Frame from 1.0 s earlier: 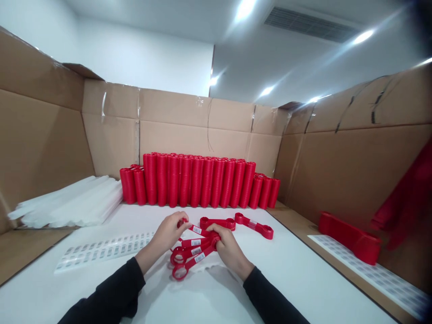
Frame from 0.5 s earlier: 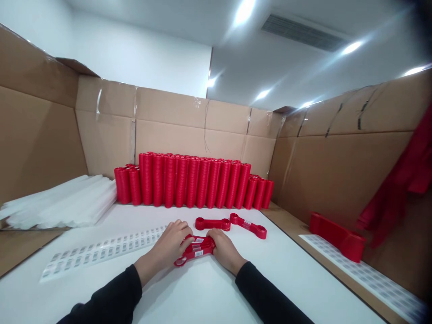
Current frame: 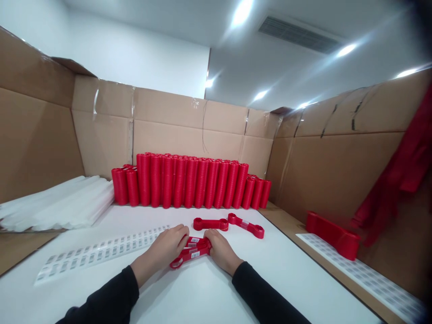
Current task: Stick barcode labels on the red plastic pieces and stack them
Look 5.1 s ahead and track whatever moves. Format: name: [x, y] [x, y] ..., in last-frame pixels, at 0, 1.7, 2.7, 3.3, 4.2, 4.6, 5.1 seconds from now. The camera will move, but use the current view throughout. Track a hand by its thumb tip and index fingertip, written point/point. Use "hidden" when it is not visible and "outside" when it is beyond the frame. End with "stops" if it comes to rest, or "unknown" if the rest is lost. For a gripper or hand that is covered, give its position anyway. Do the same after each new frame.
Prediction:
bunch of red plastic ring-ended pieces: [192, 249] [231, 222] [236, 221] stops
bunch of red plastic ring-ended pieces: [211, 224] [213, 223] [213, 229] [211, 229] [210, 228] [210, 229] [199, 221]
left hand: [186, 236]/[184, 245] [207, 222]/[206, 215] [204, 231]/[201, 232] [212, 228]/[209, 217] [223, 216]/[222, 206] [201, 235]/[199, 235] [189, 229]/[188, 227]
right hand: [213, 246]/[206, 246] [236, 228]/[236, 229] [241, 223]/[245, 223] [246, 227]/[247, 225] [248, 219]/[243, 209] [219, 236]/[218, 231] [228, 235]/[227, 232]

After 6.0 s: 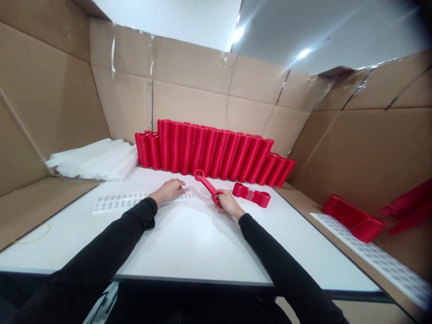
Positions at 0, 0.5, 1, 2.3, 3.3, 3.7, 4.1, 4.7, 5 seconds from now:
bunch of red plastic ring-ended pieces: [209, 186] [204, 189] [205, 188] [203, 185] [203, 186] [206, 191] [200, 200] stops
white barcode label sheet: [138, 200] [143, 196] [147, 197] [154, 198] stops
left hand: [185, 191]/[185, 189] [187, 199]/[191, 194] [192, 194]/[191, 198] [204, 185]/[202, 189] [191, 177]/[191, 174] [190, 185]/[188, 192] [185, 203]/[188, 204] [187, 199]/[189, 202] [194, 193]/[191, 194]

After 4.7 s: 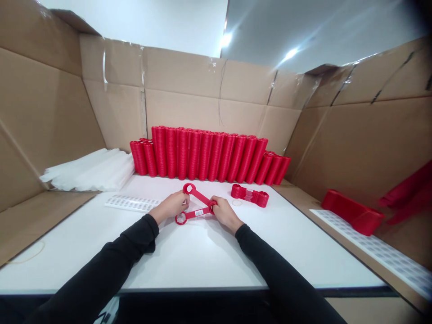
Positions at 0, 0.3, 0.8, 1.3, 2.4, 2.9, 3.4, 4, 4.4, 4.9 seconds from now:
left hand: [185, 205]/[187, 207] [191, 198]/[189, 199] [198, 191]/[195, 196] [199, 192]/[196, 197] [185, 192]/[187, 193] [184, 206]/[186, 208] [185, 201]/[185, 204] [197, 194]/[195, 197] [198, 194]/[196, 198] [190, 185]/[189, 184]

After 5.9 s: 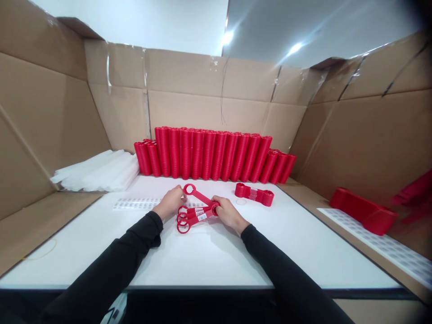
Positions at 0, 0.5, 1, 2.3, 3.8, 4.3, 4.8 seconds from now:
left hand: [184, 198]/[184, 198] [202, 193]/[201, 196] unknown

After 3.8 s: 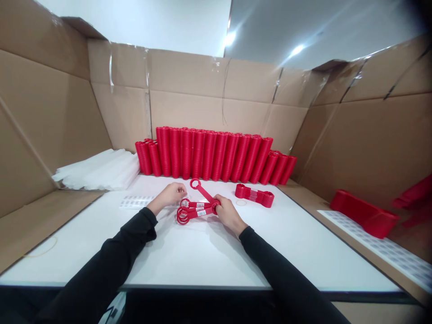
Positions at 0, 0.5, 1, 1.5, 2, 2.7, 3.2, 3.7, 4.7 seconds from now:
left hand: [186, 194]/[186, 197] [201, 191]/[200, 195] [203, 192]/[202, 196] [202, 193]/[202, 196] [202, 193]/[202, 196] [188, 182]/[190, 180] [178, 189]/[179, 191] [180, 197]/[180, 198] [203, 192]/[201, 197]

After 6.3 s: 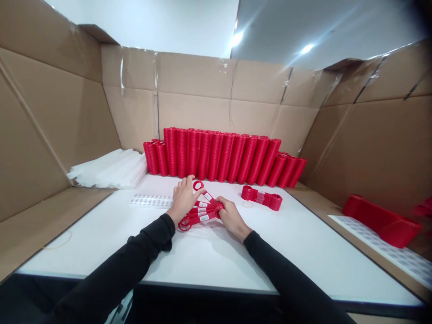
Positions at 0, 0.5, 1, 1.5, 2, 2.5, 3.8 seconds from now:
bunch of red plastic ring-ended pieces: [203, 208] [206, 202] [203, 208] [200, 216] [205, 206] stops
left hand: [204, 189]/[196, 179] [193, 185]/[196, 182] [190, 192]/[184, 198] [185, 199]/[187, 199] [195, 191]/[192, 194] [206, 195]/[203, 200] [199, 185]/[196, 181]

